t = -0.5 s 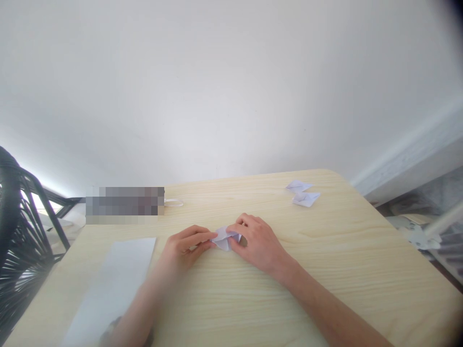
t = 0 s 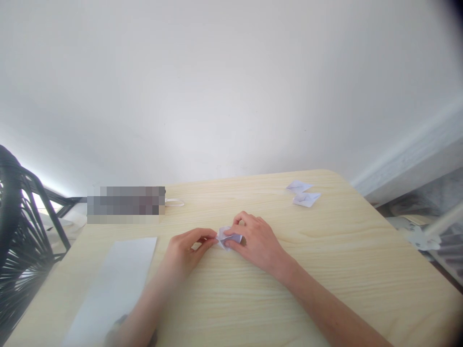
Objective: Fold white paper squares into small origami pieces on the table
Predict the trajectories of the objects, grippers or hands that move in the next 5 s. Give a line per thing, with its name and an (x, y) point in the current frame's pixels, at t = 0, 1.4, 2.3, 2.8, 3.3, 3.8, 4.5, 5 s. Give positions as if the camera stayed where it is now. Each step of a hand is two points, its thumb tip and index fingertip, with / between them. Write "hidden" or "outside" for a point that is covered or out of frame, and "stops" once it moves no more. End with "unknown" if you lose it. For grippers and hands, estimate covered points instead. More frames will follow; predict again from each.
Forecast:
small white origami boat: (227, 238) (225, 236) (226, 238) (227, 234) (227, 234) (227, 232) (311, 216) (311, 218)
left hand: (214, 241)/(217, 239) (215, 238)/(219, 233) (222, 230)/(221, 227) (217, 239)/(222, 237) (219, 238)/(222, 234) (214, 238)/(216, 232) (220, 238)/(223, 238) (219, 242)/(220, 236)
right hand: (227, 241)/(225, 236) (236, 235)/(233, 236) (236, 237)/(232, 237) (237, 233)/(234, 233) (236, 233)/(233, 232) (242, 231)/(237, 227) (332, 215)/(325, 215) (317, 215)/(304, 212)

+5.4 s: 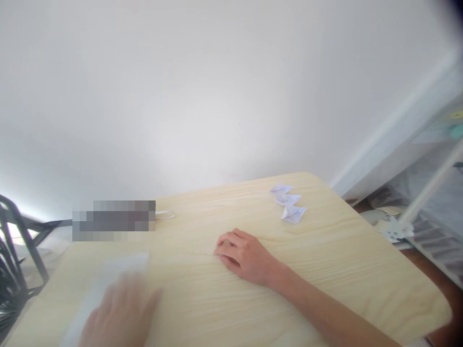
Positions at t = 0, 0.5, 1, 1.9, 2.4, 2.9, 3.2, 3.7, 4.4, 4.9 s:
white paper sheet: (112, 284) (146, 282) (178, 260) (191, 248) (193, 247) (194, 245) (194, 246) (188, 258) (199, 257) (200, 256)
left hand: (141, 307)/(152, 288) (157, 279)/(146, 260) (194, 248)/(188, 229) (196, 236)/(200, 232) (198, 236)/(203, 233) (197, 237)/(203, 232) (198, 237)/(204, 229) (196, 236)/(205, 234) (208, 244)/(211, 242) (209, 241)/(211, 242)
right hand: (225, 255)/(217, 255) (219, 246)/(211, 244) (220, 237)/(217, 228) (224, 236)/(219, 236) (226, 232)/(220, 232) (226, 234)/(219, 230) (226, 234)/(219, 229) (232, 237)/(217, 242) (222, 238)/(219, 238) (222, 237)/(219, 237)

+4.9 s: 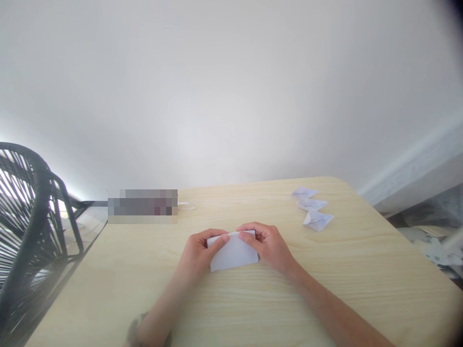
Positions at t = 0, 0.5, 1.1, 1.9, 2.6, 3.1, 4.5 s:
white paper sheet: (233, 251) (235, 253) (235, 263) (237, 263) (228, 258) (239, 257) (233, 249)
left hand: (229, 237)/(230, 238) (229, 237)/(232, 238) (232, 243)/(232, 248) (230, 241)/(234, 243) (224, 242)/(228, 248) (216, 244)/(223, 249) (227, 250)/(235, 231)
right hand: (242, 235)/(237, 234) (241, 235)/(237, 238) (238, 243)/(234, 245) (243, 242)/(238, 245) (249, 238)/(244, 236) (249, 235)/(247, 240) (248, 244)/(235, 237)

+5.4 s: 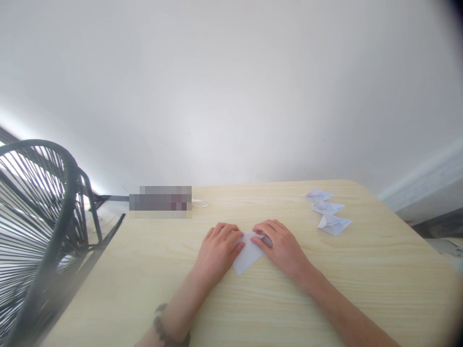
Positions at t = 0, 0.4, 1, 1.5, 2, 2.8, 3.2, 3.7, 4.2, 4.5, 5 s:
white paper sheet: (248, 251) (246, 255) (240, 276) (240, 278) (239, 279) (237, 277) (239, 274) (248, 260) (247, 239) (248, 232) (249, 226)
left hand: (242, 244)/(245, 234) (242, 237)/(245, 240) (242, 249)/(240, 259) (245, 253)/(245, 264) (241, 254)/(239, 266) (242, 253)/(239, 265) (241, 250)/(240, 261) (234, 242)/(244, 246) (231, 241)/(242, 240) (235, 244)/(244, 237) (241, 249)/(247, 239)
right hand: (255, 238)/(254, 235) (255, 238)/(253, 235) (252, 252)/(257, 263) (253, 255)/(254, 264) (260, 258)/(262, 268) (258, 259)/(261, 267) (259, 255)/(258, 259) (259, 243)/(258, 244) (254, 252)/(250, 247) (254, 252)/(248, 249) (256, 235)/(256, 241)

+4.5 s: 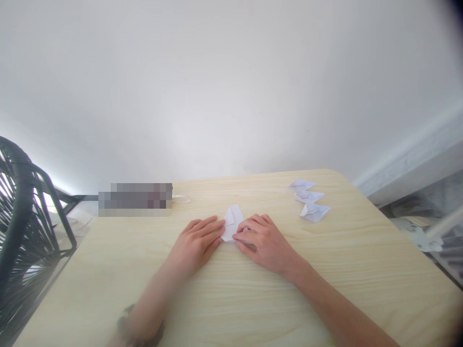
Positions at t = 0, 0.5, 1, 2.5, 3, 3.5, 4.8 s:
left hand: (219, 240)/(228, 231) (225, 244)/(232, 233) (223, 251)/(232, 237) (221, 253)/(231, 239) (220, 255)/(232, 240) (221, 254)/(231, 241) (221, 255)/(237, 243)
right hand: (238, 245)/(233, 243) (240, 228)/(241, 234) (240, 224)/(244, 228) (258, 225)/(251, 216) (240, 232)/(246, 220) (259, 223)/(252, 214) (260, 222)/(252, 214)

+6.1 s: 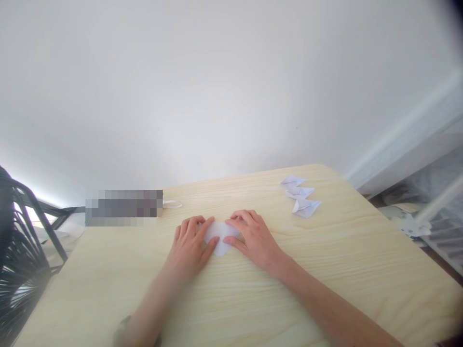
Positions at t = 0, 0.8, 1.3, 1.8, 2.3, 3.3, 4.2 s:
left hand: (215, 239)/(215, 220) (217, 240)/(214, 221) (217, 241)/(217, 224) (214, 239)/(218, 234) (205, 246)/(218, 239) (216, 238)/(215, 228) (214, 240)/(212, 235)
right hand: (227, 238)/(225, 224) (227, 237)/(225, 220) (227, 236)/(224, 220) (228, 238)/(222, 230) (230, 244)/(221, 238) (232, 236)/(234, 236) (227, 239)/(228, 227)

